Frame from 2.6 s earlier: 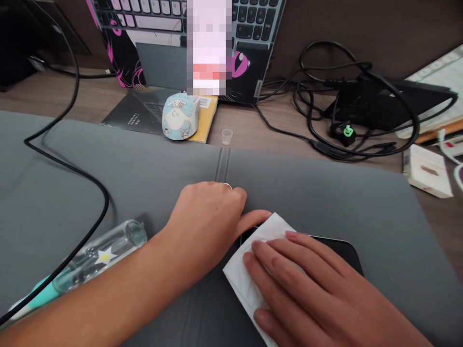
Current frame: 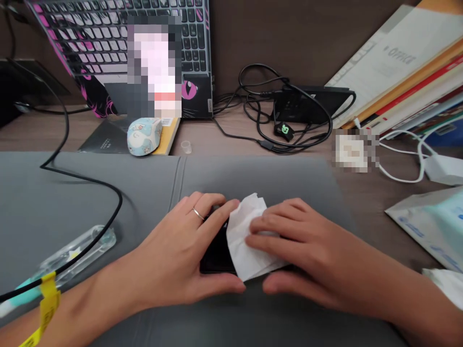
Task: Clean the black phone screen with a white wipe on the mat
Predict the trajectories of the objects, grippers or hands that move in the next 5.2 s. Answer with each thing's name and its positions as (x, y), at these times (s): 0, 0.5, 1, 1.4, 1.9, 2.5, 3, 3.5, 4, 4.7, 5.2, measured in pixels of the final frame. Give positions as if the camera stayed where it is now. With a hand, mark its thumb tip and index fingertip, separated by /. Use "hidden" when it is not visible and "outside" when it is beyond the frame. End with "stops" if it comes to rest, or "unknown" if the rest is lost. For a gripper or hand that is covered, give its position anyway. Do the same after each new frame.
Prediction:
white folded wipe: (253, 237) (231, 236) (231, 241) (232, 253) (233, 250) (227, 262) (229, 259) (223, 279) (232, 261) (245, 235) (254, 249)
left hand: (243, 276)/(240, 206) (218, 249)/(251, 224) (207, 257)/(253, 234) (228, 280)/(258, 249) (243, 320)/(260, 251) (224, 324)/(253, 255) (240, 314)/(255, 259) (231, 272)/(239, 262) (221, 260)/(253, 255) (225, 263)/(261, 253) (229, 283)/(267, 263)
right hand: (260, 279)/(251, 247) (282, 231)/(276, 214) (275, 207)/(274, 211) (274, 203)/(272, 209) (274, 201)/(279, 207) (276, 200)/(285, 212) (273, 206)/(285, 216) (277, 204)/(287, 214) stops

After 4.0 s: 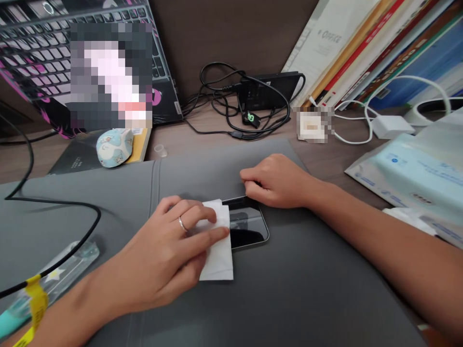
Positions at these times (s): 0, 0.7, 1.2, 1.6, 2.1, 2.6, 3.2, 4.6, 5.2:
white folded wipe: (211, 240) (221, 215) (231, 225) (212, 213) (191, 229) (226, 215) (246, 235) (184, 231) (210, 220)
left hand: (201, 241)/(230, 231) (206, 243)/(238, 227) (211, 260)/(244, 235) (208, 249)/(230, 218) (208, 256)/(212, 223) (236, 292)/(247, 220) (270, 314)/(257, 226) (255, 268)/(194, 212) (275, 306)/(225, 210)

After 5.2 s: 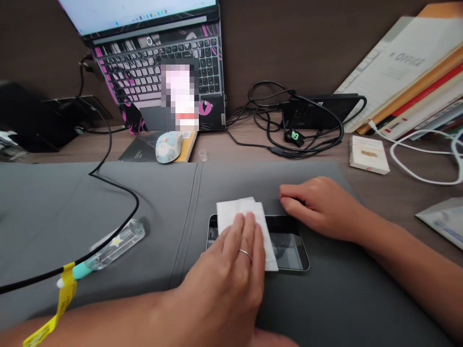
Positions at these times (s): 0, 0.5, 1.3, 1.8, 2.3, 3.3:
white folded wipe: (246, 233) (273, 249) (250, 259) (256, 256) (269, 263) (272, 291)
left hand: outside/(263, 227) (288, 309)/(286, 243) (296, 311)/(269, 251) (272, 290)/(276, 252) (273, 310)/(296, 266) (272, 299)/(278, 264)

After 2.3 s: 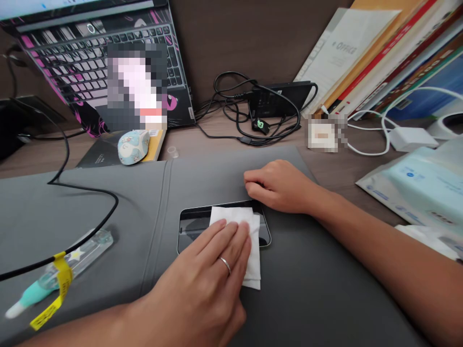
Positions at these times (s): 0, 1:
white folded wipe: (235, 244) (237, 268)
left hand: (239, 284)/(257, 242) (237, 275)/(242, 244)

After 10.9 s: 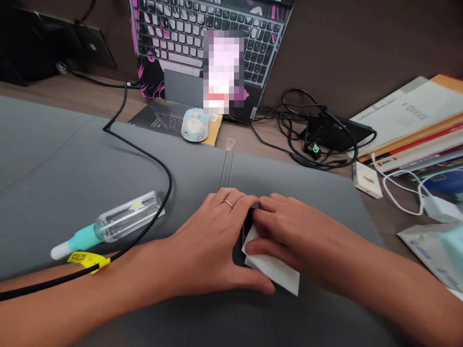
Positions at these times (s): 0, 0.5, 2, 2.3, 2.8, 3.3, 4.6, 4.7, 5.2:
white folded wipe: (273, 257) (309, 259) (277, 242) (274, 240) (270, 233) (286, 248) (315, 195) stops
left hand: (275, 293)/(265, 212) (269, 285)/(263, 205) (270, 277)/(265, 206) (268, 276)/(262, 202) (265, 275)/(263, 198) (261, 275)/(261, 196) (250, 253)/(262, 205) (249, 256)/(260, 202) (254, 256)/(264, 194)
right hand: (249, 242)/(266, 243) (279, 241)/(298, 245) (250, 221)/(266, 229) (251, 221)/(268, 226) (252, 209)/(265, 217) (258, 230)/(275, 235) (319, 189)/(314, 196) (294, 212)/(289, 202) (248, 287)/(249, 209)

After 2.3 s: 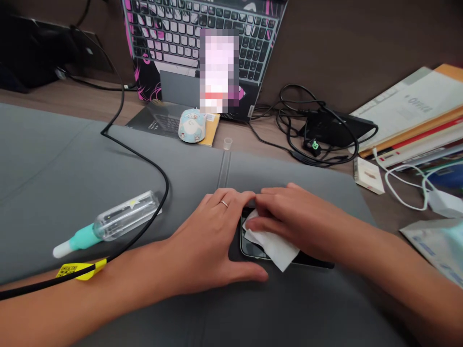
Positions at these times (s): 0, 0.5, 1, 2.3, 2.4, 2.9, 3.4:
white folded wipe: (273, 239) (269, 232) (285, 247) (313, 194) stops
left hand: (266, 275)/(259, 202) (263, 275)/(260, 198) (259, 274)/(258, 195) (249, 253)/(260, 205) (247, 255)/(257, 201) (252, 255)/(261, 194) (255, 255)/(263, 194)
right hand: (249, 221)/(267, 225) (249, 208)/(262, 217) (256, 230)/(273, 235) (316, 187)/(312, 194) (290, 211)/(286, 202) (245, 287)/(246, 209) (235, 282)/(242, 211)

